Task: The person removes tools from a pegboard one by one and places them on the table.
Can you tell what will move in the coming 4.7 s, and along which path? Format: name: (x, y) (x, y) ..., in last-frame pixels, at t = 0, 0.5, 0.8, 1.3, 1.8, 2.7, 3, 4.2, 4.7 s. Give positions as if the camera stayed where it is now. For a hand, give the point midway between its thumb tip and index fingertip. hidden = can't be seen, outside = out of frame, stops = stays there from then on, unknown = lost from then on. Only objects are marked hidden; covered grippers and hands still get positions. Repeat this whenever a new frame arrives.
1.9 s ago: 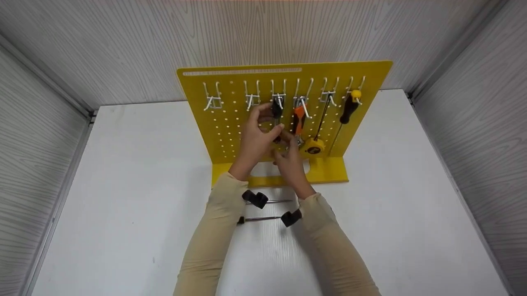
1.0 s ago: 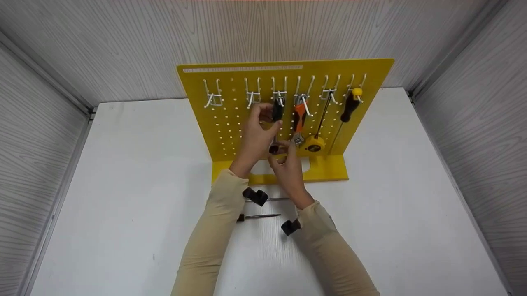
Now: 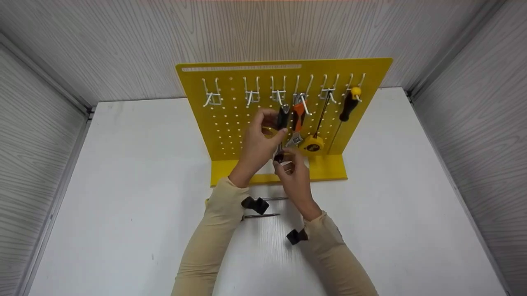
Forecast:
green-handled ratchet wrench: (281, 133) (284, 140) (281, 147) (271, 162) (260, 178) (248, 204) (244, 211) (240, 234) (237, 238)
left hand: (280, 119) (282, 123) (277, 132) (260, 148) (242, 166) (227, 198) (224, 205) (219, 231) (217, 235)
right hand: (274, 153) (279, 157) (280, 165) (279, 174) (279, 184) (269, 203) (266, 208) (263, 230) (259, 233)

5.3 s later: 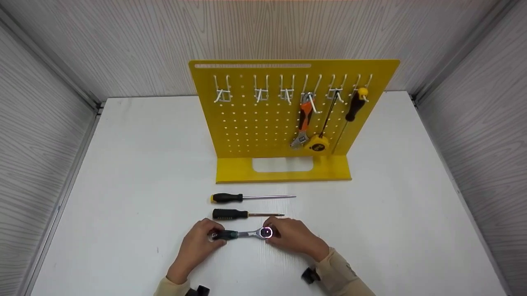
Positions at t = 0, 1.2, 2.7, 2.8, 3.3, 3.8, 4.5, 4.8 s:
left hand: (222, 232) (219, 222) (229, 153) (233, 150) (259, 136) (292, 122) (302, 114) (301, 113)
right hand: (263, 230) (272, 220) (317, 158) (314, 155) (308, 143) (305, 136) (299, 134) (298, 136)

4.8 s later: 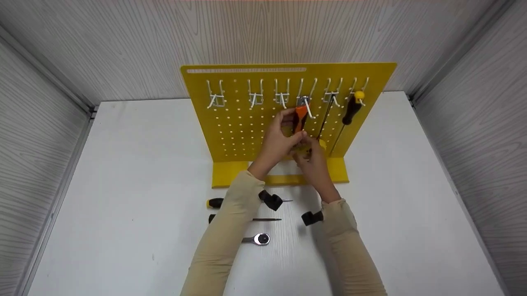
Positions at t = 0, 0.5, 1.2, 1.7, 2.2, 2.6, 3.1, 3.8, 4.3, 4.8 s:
orange-handled adjustable wrench: (300, 124) (298, 128) (300, 133) (301, 138) (305, 142) (307, 144) (310, 147) (310, 151) (309, 151) (307, 154)
left hand: (297, 117) (295, 116) (297, 122) (299, 126) (302, 129) (305, 131) (307, 135) (306, 140) (303, 141) (299, 143)
right hand: (294, 140) (290, 146) (293, 153) (294, 156) (300, 159) (305, 162) (304, 167) (305, 172) (309, 171) (313, 170)

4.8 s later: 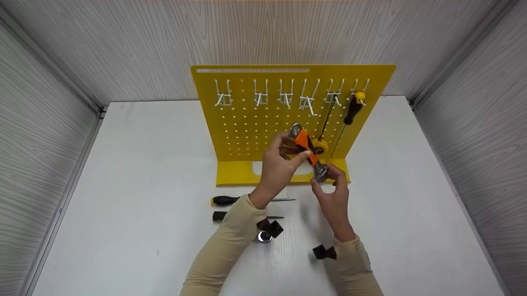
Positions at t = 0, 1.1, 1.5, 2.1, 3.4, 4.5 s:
orange-handled adjustable wrench: (310, 152) (312, 166) (316, 170) (321, 179) (323, 192) (321, 201)
left hand: (302, 141) (297, 157) (298, 163) (302, 176) (300, 189) (298, 199)
right hand: (315, 169) (331, 169) (337, 172) (345, 176) (345, 189) (343, 195)

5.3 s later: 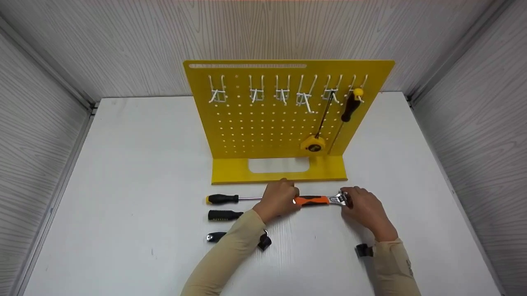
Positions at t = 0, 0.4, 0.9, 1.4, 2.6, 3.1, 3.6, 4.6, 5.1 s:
left hand: (292, 199) (293, 198) (286, 192) (285, 189) (304, 137) (311, 120) (316, 115) (321, 109) (323, 110)
right hand: (340, 194) (339, 195) (339, 195) (339, 195) (334, 159) (323, 155) (316, 153) (314, 141) (313, 143)

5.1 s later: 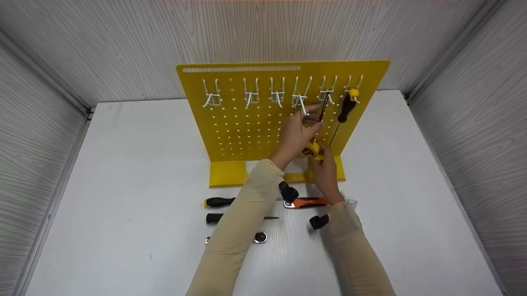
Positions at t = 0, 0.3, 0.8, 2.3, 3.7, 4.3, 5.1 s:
yellow tape measure with strap: (312, 150) (311, 151) (315, 154) (318, 159) (338, 183) (344, 189) (347, 199)
left hand: (319, 111) (320, 112) (319, 114) (319, 116) (305, 152) (300, 166) (290, 191)
right hand: (310, 144) (308, 146) (313, 148) (318, 153) (338, 172) (344, 176) (346, 186)

